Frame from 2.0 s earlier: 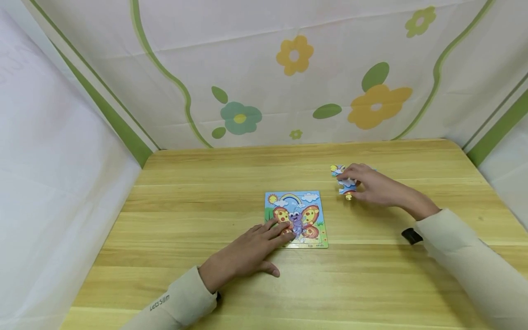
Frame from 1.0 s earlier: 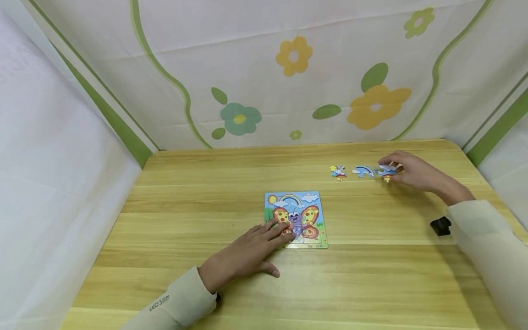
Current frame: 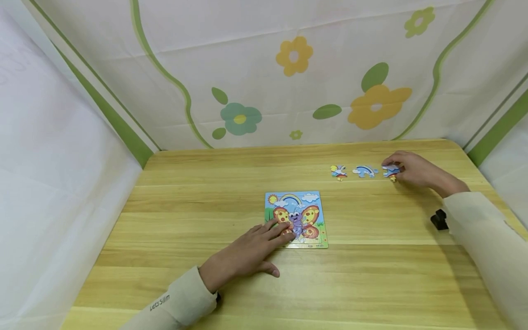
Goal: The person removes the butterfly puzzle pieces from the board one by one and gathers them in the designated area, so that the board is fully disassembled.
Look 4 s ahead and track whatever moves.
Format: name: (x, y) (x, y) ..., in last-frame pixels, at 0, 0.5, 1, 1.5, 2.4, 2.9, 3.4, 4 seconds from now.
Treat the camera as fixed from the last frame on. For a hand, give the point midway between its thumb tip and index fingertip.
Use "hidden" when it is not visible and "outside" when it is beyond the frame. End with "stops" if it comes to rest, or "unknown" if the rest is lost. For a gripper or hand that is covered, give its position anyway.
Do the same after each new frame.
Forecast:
right hand: (391, 172) (392, 171) (393, 171) (394, 171) (390, 168) (371, 172) (348, 181) (317, 191)

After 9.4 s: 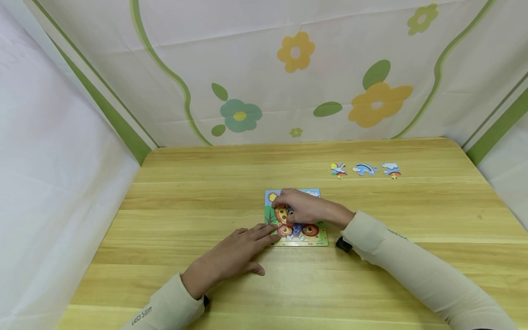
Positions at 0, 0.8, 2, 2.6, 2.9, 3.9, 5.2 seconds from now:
puzzle piece with yellow wing and grass: (280, 214) (280, 213) (298, 205) (322, 193) (333, 189) (343, 189) (344, 190)
right hand: (280, 216) (278, 216) (299, 204) (325, 192) (335, 188) (345, 188) (346, 188)

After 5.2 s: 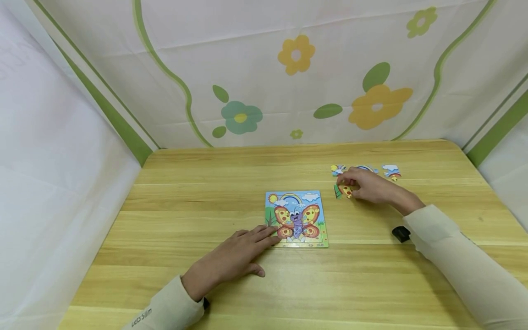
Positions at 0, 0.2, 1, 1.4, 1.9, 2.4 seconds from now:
right hand: (346, 190) (347, 189) (347, 189) (345, 186) (335, 190) unknown

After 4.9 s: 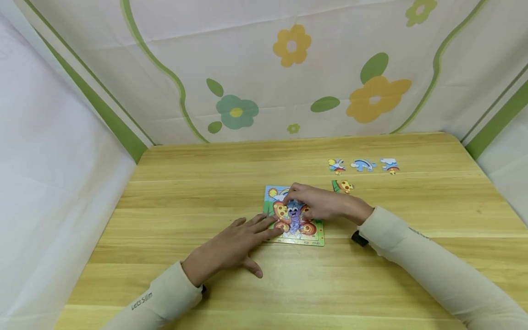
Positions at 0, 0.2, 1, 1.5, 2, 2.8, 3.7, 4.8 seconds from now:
puzzle piece with purple butterfly face: (294, 212) (294, 212) (294, 211) (294, 208) (294, 210) (294, 211) (296, 211) (315, 203)
right hand: (294, 212) (294, 213) (293, 212) (291, 212) (292, 211) (290, 210) (294, 209) (315, 198)

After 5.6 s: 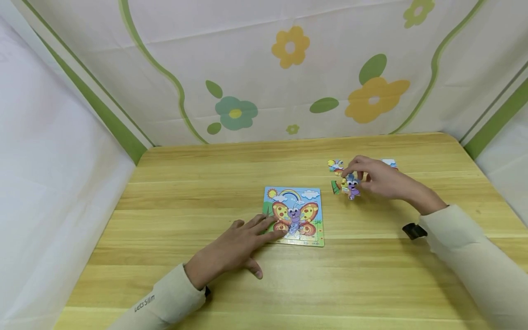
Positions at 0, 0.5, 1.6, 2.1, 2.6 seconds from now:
puzzle piece with purple butterfly face: (351, 186) (365, 184) (366, 184) (367, 184) hidden
right hand: (353, 180) (366, 179) stops

